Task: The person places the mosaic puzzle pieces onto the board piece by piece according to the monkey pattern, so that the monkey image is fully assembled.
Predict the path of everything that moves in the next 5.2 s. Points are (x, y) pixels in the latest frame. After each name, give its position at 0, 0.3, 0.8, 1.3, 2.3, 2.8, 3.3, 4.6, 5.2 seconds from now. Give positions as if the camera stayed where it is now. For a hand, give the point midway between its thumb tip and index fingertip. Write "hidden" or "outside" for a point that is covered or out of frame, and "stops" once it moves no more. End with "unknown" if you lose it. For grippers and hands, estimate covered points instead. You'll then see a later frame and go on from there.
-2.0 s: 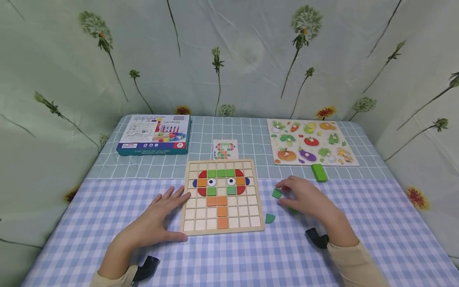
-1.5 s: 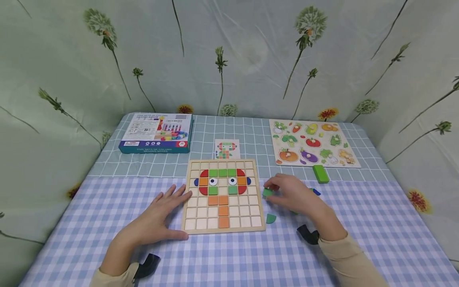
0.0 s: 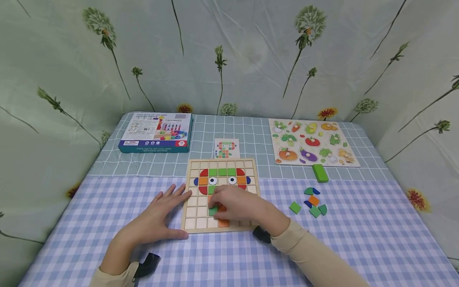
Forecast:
teal square tile: (315, 211) (315, 211) (315, 211) (315, 211) (315, 211) (315, 211) (315, 211) (292, 205) (251, 207)
right hand: (208, 216) (209, 215) (210, 216) (242, 208) (302, 212) (313, 214) (314, 216) (290, 210) (249, 211)

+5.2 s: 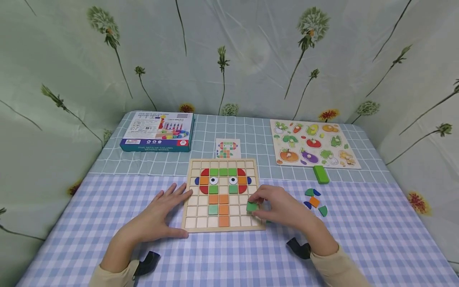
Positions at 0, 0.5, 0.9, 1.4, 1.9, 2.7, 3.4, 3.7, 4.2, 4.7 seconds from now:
teal square tile: (252, 207) (229, 214) (220, 219) (215, 223) stops
right hand: (249, 211) (227, 218) (216, 224) (212, 228) (211, 227) (210, 227) (244, 212) (285, 196) (313, 195) (315, 196)

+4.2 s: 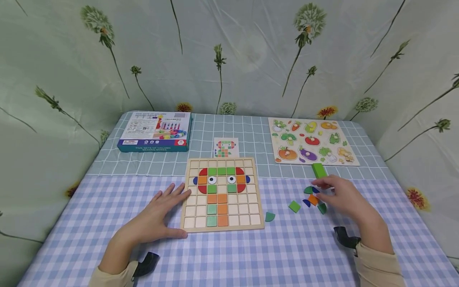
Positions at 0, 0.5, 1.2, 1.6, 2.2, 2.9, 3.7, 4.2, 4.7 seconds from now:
teal quarter-circle tile: (322, 208) (322, 208) (322, 207) (324, 206) (323, 204) (264, 201) (235, 207) stops
right hand: (312, 193) (314, 194) (320, 209) (322, 208) (320, 208) (262, 205) (232, 212) stops

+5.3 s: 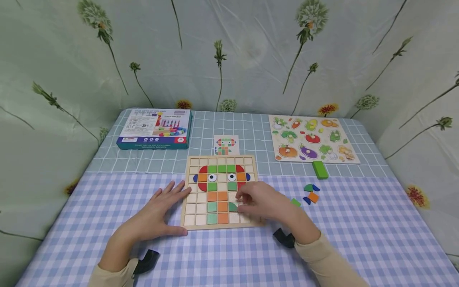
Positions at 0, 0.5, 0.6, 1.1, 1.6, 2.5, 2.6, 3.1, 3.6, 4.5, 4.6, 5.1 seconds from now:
teal quarter-circle tile: (308, 187) (308, 187) (308, 187) (308, 188) (308, 188) (306, 185) (304, 185) (300, 185) (287, 178) (214, 192) (209, 195) (202, 197)
right hand: (236, 207) (293, 192) (301, 192) (305, 193) (306, 193) (305, 188) (303, 188) (301, 189) (285, 183) (212, 195) (207, 199) (200, 201)

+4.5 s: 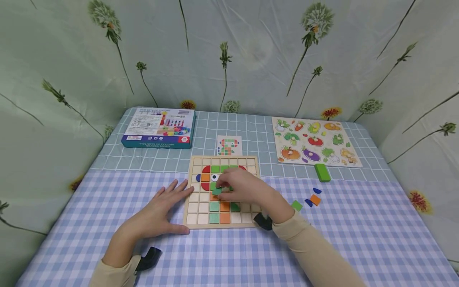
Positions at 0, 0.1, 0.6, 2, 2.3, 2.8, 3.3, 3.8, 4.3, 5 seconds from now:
teal quarter-circle tile: (217, 191) (212, 195) (205, 197) stops
green square tile: (297, 206) (297, 206) (297, 206) (297, 206) (297, 206) (297, 206) (297, 206) (296, 205) (296, 205) (266, 196)
right hand: (215, 195) (209, 198) (202, 201) (201, 199) (209, 197) (248, 196) (282, 202) (290, 208) (292, 210) (263, 200)

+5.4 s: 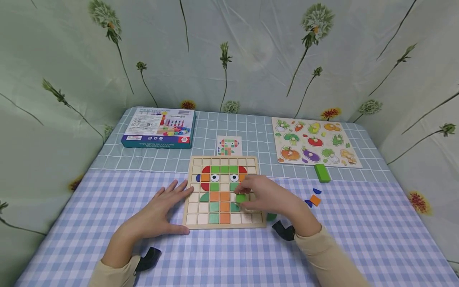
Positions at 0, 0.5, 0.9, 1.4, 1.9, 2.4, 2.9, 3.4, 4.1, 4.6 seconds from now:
green square tile: (241, 199) (221, 198) (208, 206) (206, 206) stops
right hand: (236, 202) (215, 202) (203, 209) (199, 211) (198, 213) (199, 212) (247, 202) (300, 201) (315, 205) (314, 205)

